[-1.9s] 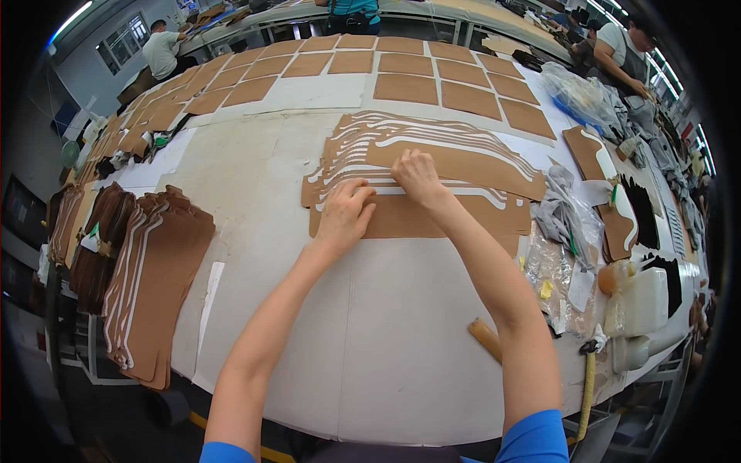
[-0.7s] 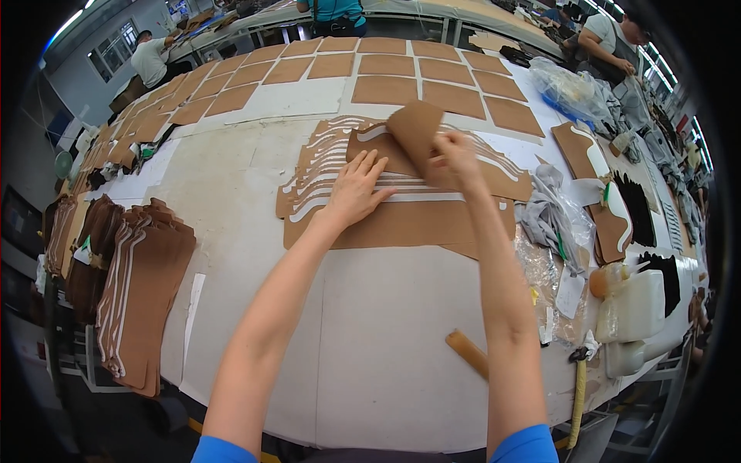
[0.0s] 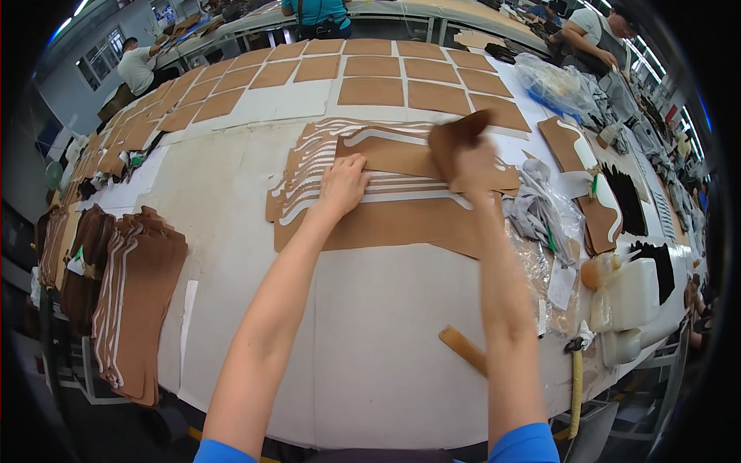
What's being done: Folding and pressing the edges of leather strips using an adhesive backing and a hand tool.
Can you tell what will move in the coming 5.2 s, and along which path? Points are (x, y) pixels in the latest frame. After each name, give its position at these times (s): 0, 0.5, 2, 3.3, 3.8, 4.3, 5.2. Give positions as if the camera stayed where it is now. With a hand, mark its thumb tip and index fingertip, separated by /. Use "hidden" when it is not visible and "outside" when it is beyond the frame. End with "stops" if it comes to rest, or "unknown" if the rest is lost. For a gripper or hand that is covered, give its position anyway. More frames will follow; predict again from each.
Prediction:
brown leather strip with white tape: (463, 145) (583, 185) (299, 387) (290, 382) (287, 383) (303, 391) (275, 407)
left hand: (347, 178)/(342, 160) (358, 232)/(367, 236) (373, 361)/(375, 356) (354, 375)/(360, 363) (352, 375)/(363, 359) (226, 380)/(206, 353) (253, 389)/(237, 375)
right hand: (438, 145)/(449, 135) (548, 225)/(561, 205) (390, 361)/(388, 358) (391, 369)/(379, 356) (398, 377)/(378, 357) (456, 377)/(440, 367) (252, 360)/(248, 360)

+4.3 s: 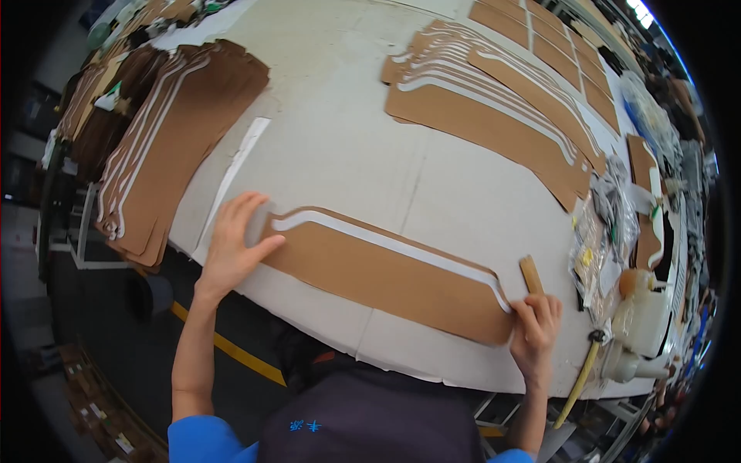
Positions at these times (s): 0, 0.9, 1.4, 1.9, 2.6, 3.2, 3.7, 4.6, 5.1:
brown leather strip with white tape: (388, 274) (366, 283) (368, 283) (369, 282) (371, 282) (366, 266) (362, 260) (352, 269) (352, 271)
flat bamboo folding tool: (533, 281) (533, 281) (533, 281) (533, 281) (533, 281) (519, 295) (507, 306) stops
left hand: (275, 238)/(265, 198) (306, 259)/(296, 234) (304, 257)/(293, 230) (294, 255)/(296, 225) (292, 258)/(298, 229) (248, 192)/(250, 185) (436, 309)/(447, 289) (418, 330)/(437, 303) (417, 337)/(435, 310)
right hand: (518, 323)/(514, 305) (320, 222)/(314, 222) (326, 228)/(309, 228) (338, 230)/(304, 232) (346, 234)/(309, 232) (520, 261)/(523, 238) (481, 307)/(485, 284) (470, 327)/(464, 303) (467, 327)/(461, 305)

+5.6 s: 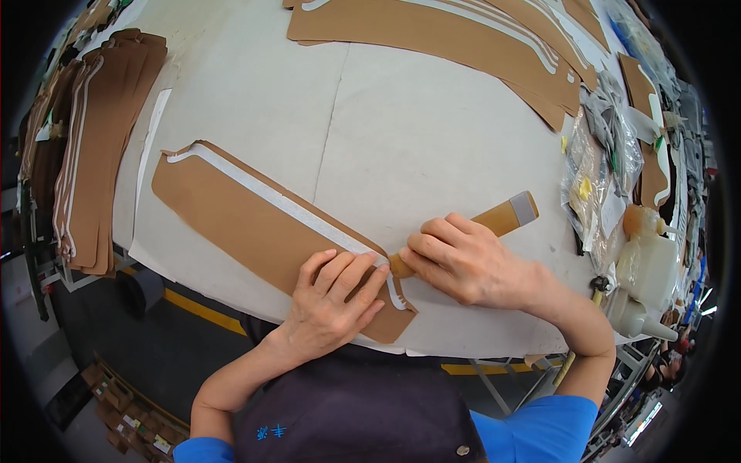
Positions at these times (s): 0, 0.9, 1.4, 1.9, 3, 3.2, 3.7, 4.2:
brown leather strip with white tape: (278, 235) (275, 235) (272, 235) (266, 235) (265, 224) (259, 222) (252, 223) (265, 250)
flat bamboo folding tool: (469, 233) (447, 202) (427, 192) (374, 167) (215, 114) (201, 109) (175, 116) (183, 131)
left hand: (372, 302)/(383, 270) (374, 301)/(375, 266) (369, 293)/(358, 258) (351, 280)/(337, 244) (275, 226)/(251, 189) (263, 214)/(234, 178) (257, 209)/(220, 175) (271, 235)/(241, 197)
right hand: (428, 272)/(419, 256) (418, 259)/(411, 247) (405, 249)/(393, 238) (377, 229)/(363, 219) (290, 159)/(259, 158) (272, 152)/(241, 148) (254, 146)/(228, 145) (262, 167)/(236, 164)

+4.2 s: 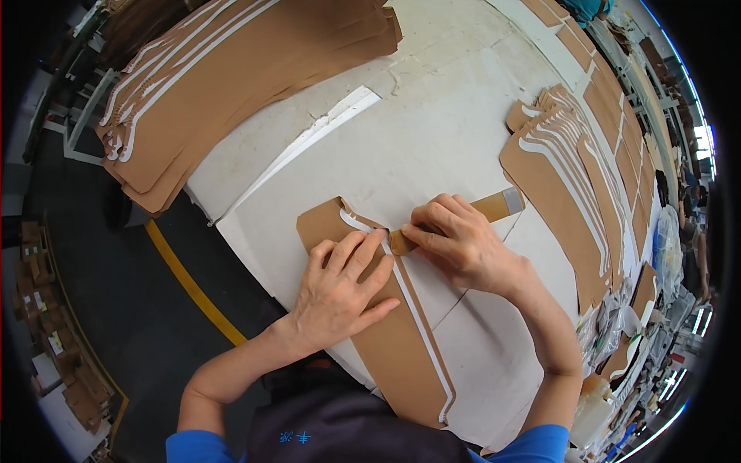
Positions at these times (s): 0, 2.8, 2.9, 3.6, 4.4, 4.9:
brown leather strip with white tape: (382, 315) (394, 336) (394, 336) (388, 327) (389, 329) (392, 332)
flat bamboo folding tool: (460, 220) (519, 338) (519, 338) (519, 342) (519, 342) (515, 337)
left hand: (388, 302)/(387, 259) (366, 276)/(373, 253) (365, 274)/(370, 251) (368, 274)/(373, 246) (365, 272)/(372, 245) (387, 291)/(416, 267)
right hand: (424, 250)/(412, 236) (493, 327)/(504, 311) (493, 328)/(504, 311) (386, 223)/(393, 220) (385, 212)/(390, 213) (498, 334)/(512, 316)

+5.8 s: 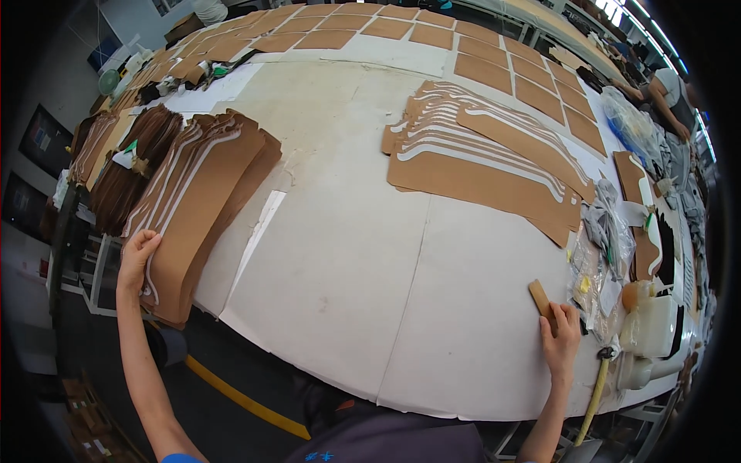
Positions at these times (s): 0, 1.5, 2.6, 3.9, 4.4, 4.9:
brown leather strip with white tape: (197, 208) (203, 218) stops
brown leather strip with white tape: (533, 148) (533, 148) (538, 150) (615, 162) (542, 323) (418, 321)
left hand: (158, 239)/(159, 240) (161, 297)/(162, 287) (336, 331)/(342, 322) (351, 328)/(355, 320) (368, 284)/(405, 288) (322, 310)/(326, 291)
right hand: (546, 320)/(554, 304) (545, 292)/(551, 285) (501, 149)/(501, 144) (649, 172)/(652, 172) (485, 309)/(487, 292) (439, 301)/(435, 278)

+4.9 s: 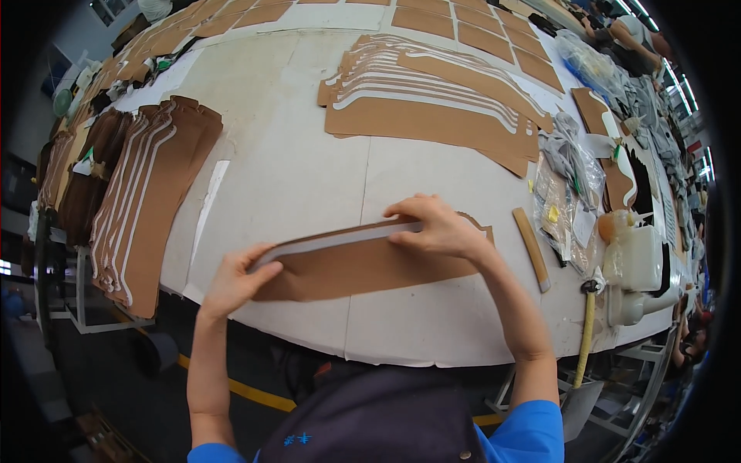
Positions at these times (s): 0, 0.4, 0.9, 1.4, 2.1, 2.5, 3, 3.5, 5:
brown leather strip with white tape: (370, 260) (341, 267) (344, 266) (347, 269) (347, 270) (337, 263) (330, 264) (351, 272) (329, 283)
left hand: (278, 267)/(281, 249) (348, 235)/(348, 204) (417, 259)/(418, 254) (423, 264)/(424, 261) (411, 262)/(425, 269) (402, 282)/(412, 266) (404, 279)/(420, 261) (254, 247)/(245, 225) (275, 266)/(267, 244)
right hand: (396, 242)/(388, 219) (435, 257)/(429, 245) (441, 270)/(442, 261) (441, 274)/(440, 271) (450, 288)/(437, 277) (436, 278)/(430, 256) (442, 291)/(432, 264) (498, 292)/(486, 275) (304, 239)/(282, 244)

